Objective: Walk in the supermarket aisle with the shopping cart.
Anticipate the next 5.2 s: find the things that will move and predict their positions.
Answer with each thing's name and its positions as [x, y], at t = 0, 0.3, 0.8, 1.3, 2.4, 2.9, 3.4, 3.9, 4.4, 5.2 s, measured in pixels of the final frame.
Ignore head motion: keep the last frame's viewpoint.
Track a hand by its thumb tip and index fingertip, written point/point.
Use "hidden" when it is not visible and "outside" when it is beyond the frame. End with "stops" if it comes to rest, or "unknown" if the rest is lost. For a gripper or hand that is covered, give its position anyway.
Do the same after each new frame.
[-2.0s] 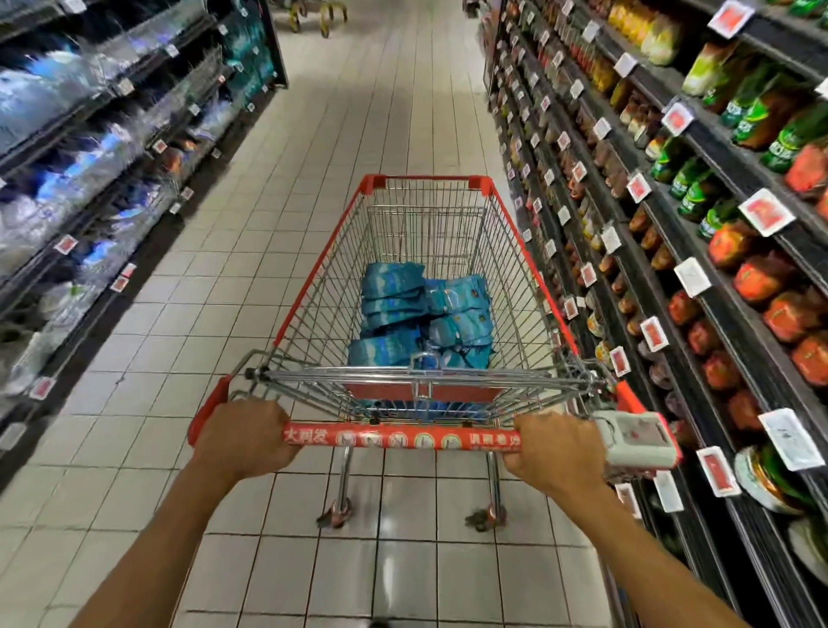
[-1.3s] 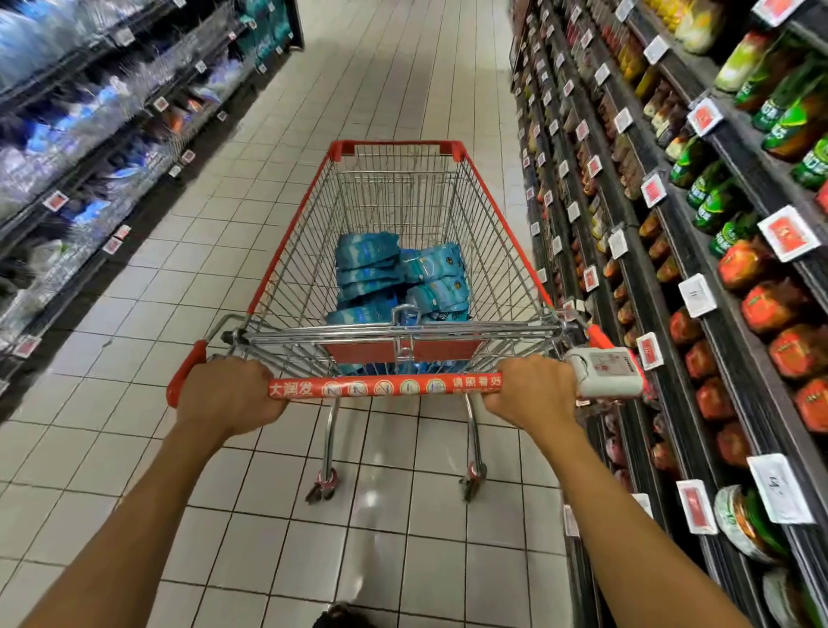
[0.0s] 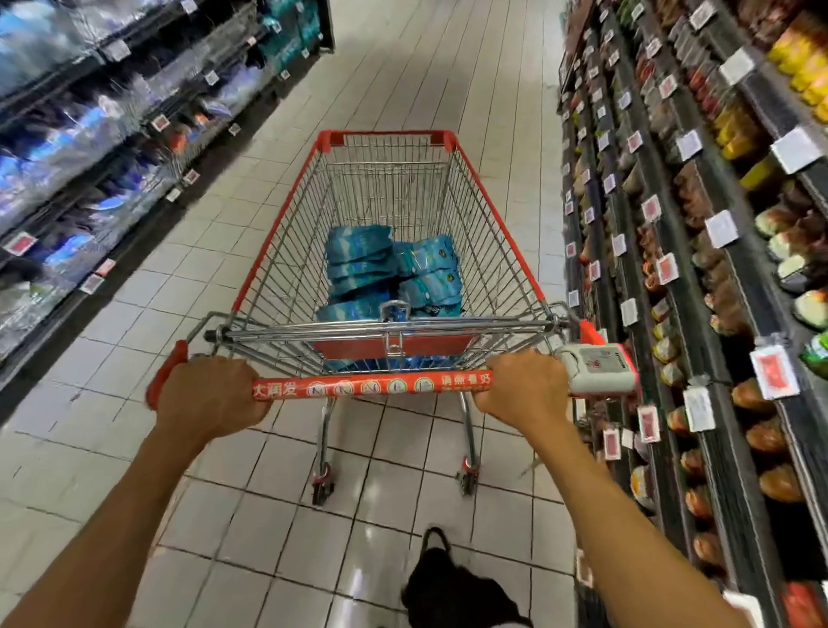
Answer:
metal shopping cart with red trim: [391, 272] [402, 209] [395, 120] [403, 61] outside outside outside outside outside outside
left hand: [265, 391]/[229, 405] [296, 312]/[265, 318] [315, 200]/[291, 203] [337, 121]/[319, 124] [365, 28]/[352, 28] [373, 2]/outside outside outside outside outside
right hand: [474, 389]/[498, 385] [476, 312]/[495, 306] [456, 205]/[471, 200] [454, 128]/[465, 121] [450, 30]/[457, 24] outside outside outside outside outside

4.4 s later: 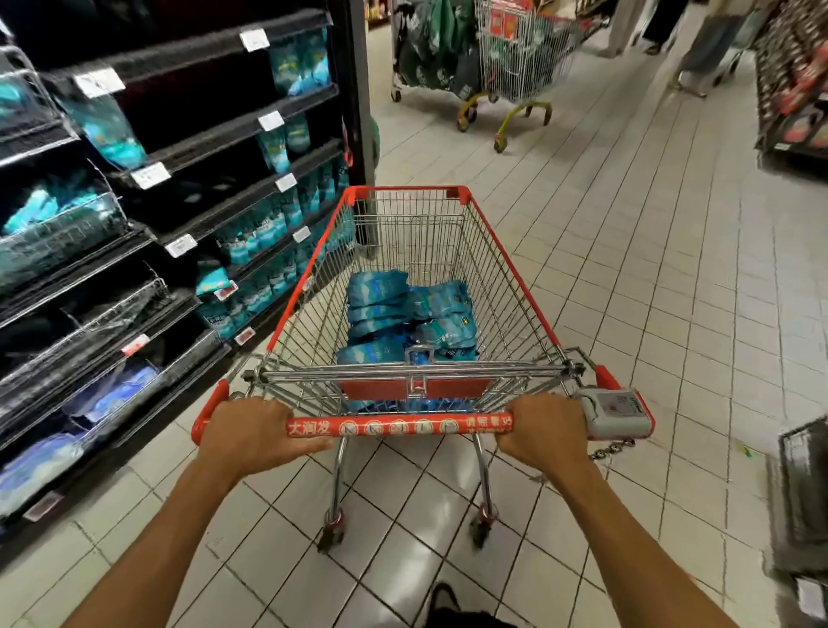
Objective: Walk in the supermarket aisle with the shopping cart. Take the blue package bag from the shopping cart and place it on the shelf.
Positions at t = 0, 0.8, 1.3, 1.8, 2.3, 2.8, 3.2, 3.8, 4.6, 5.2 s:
metal shopping cart with red trim: [414, 324] [443, 196] [451, 161] [448, 150] [446, 149] [467, 146] [483, 139] [468, 151] [473, 132] [468, 121]
left hand: [329, 441]/[271, 439] [425, 260]/[379, 271] [446, 209]/[406, 225] [459, 194]/[419, 212] [471, 190]/[437, 209] [502, 184]/[483, 190] [533, 160]/[526, 167] [404, 185]/[411, 187] [405, 142]/[399, 145] [409, 149]/[401, 156]
right hand: [497, 426]/[519, 432] [445, 274]/[453, 256] [458, 223]/[460, 213] [467, 213]/[469, 205] [482, 202]/[482, 194] [506, 207]/[522, 193] [482, 221]/[481, 219] [443, 167]/[458, 167] [457, 158]/[466, 170] [448, 154]/[459, 165]

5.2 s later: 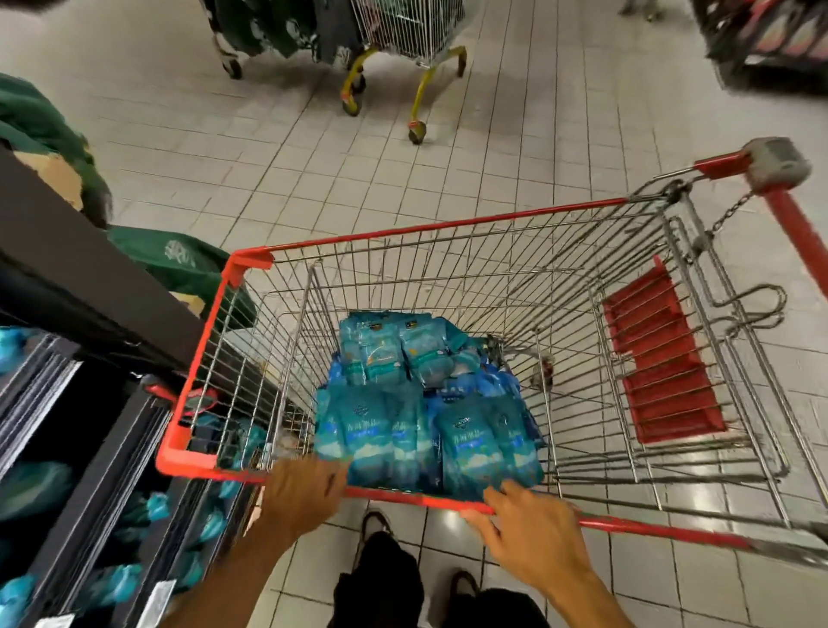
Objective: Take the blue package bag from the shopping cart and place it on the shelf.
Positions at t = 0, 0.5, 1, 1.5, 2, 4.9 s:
metal shopping cart with red trim: [479, 369] [454, 344] [421, 346] stops
blue salt pouch: [364, 434] [364, 434] [364, 434] [368, 428] [324, 388] outside
blue salt pouch: [406, 434] [406, 434] [406, 434] [414, 424] [414, 370] outside
left hand: [342, 467]/[327, 491] [349, 437]/[337, 453] [389, 411]/[362, 409] [388, 417]/[366, 422] [325, 374]/[316, 374] outside
right hand: [466, 511]/[500, 519] [467, 461]/[484, 461] [424, 418]/[428, 415] [403, 413]/[409, 413] [402, 347]/[434, 332] outside

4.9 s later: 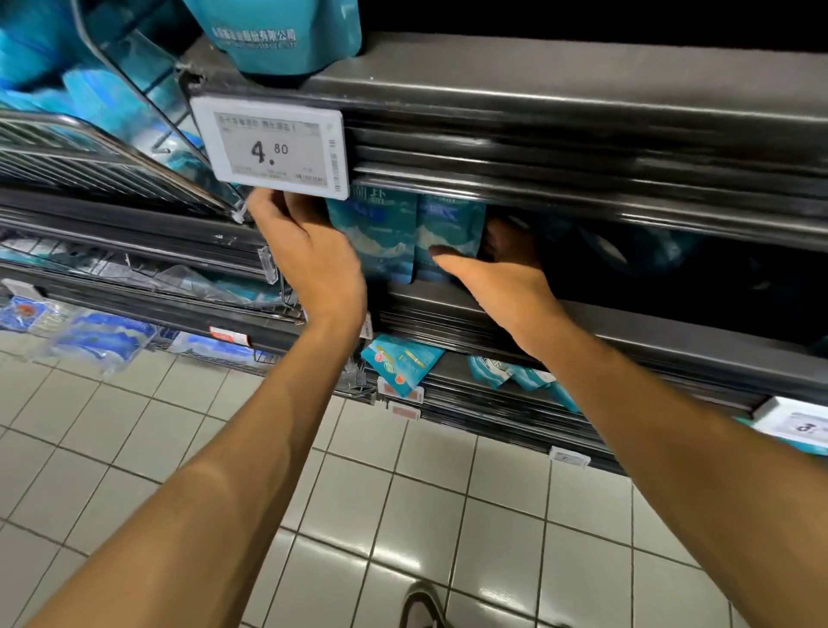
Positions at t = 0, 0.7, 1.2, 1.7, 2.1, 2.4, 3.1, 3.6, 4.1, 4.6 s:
blue salt pouch: [376, 233] [397, 242] stops
blue salt pouch: [449, 233] [467, 249] stops
blue salt pouch: hidden hidden hidden outside outside hidden hidden [737, 479] [639, 328] [590, 252]
blue salt pouch: hidden hidden hidden outside outside hidden hidden outside [717, 350] [618, 270]
left hand: [303, 211]/[290, 183] outside unknown

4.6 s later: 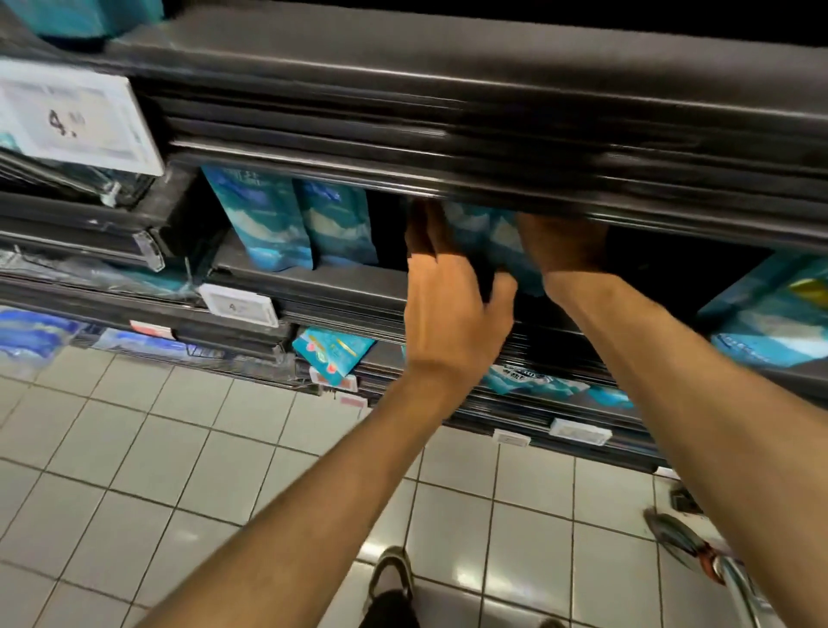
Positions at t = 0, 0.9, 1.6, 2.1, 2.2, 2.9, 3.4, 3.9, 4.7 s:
metal shopping cart with red trim: [731, 583] [731, 583] [731, 583] [731, 583] outside outside outside outside outside
blue salt pouch: [468, 233] [392, 239] stops
blue salt pouch: [517, 253] [460, 243] [474, 251] stops
left hand: [496, 261]/[461, 239] [456, 311]/[394, 267] [701, 598]/[684, 508] unknown
right hand: [512, 212]/[520, 208] [442, 209]/[463, 206] outside unknown

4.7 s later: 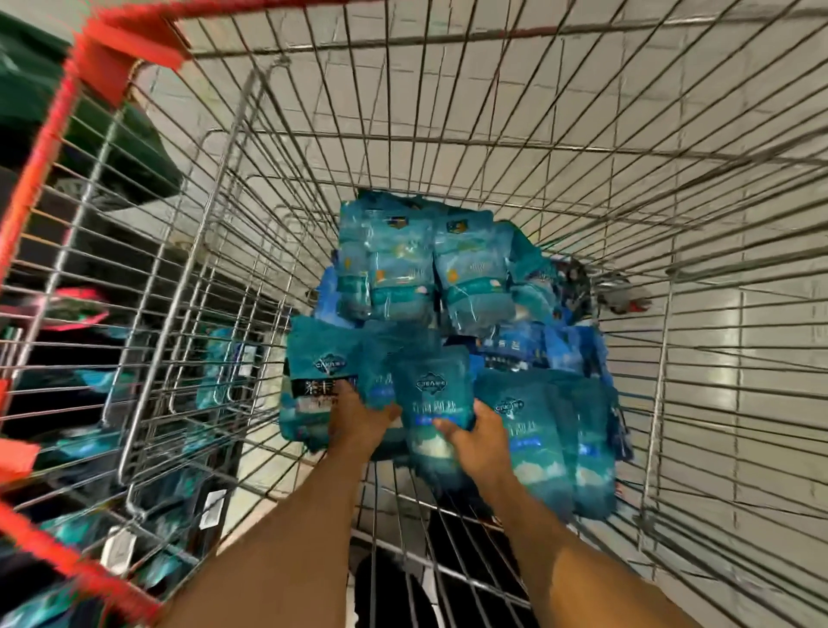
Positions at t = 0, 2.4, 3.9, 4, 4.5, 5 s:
blue salt pouch: [437, 412] outside outside stops
blue salt pouch: [382, 382] hidden hidden outside outside outside
left hand: [402, 407]/[371, 388] outside outside outside outside outside
right hand: [434, 422]/[444, 417] outside outside outside outside outside

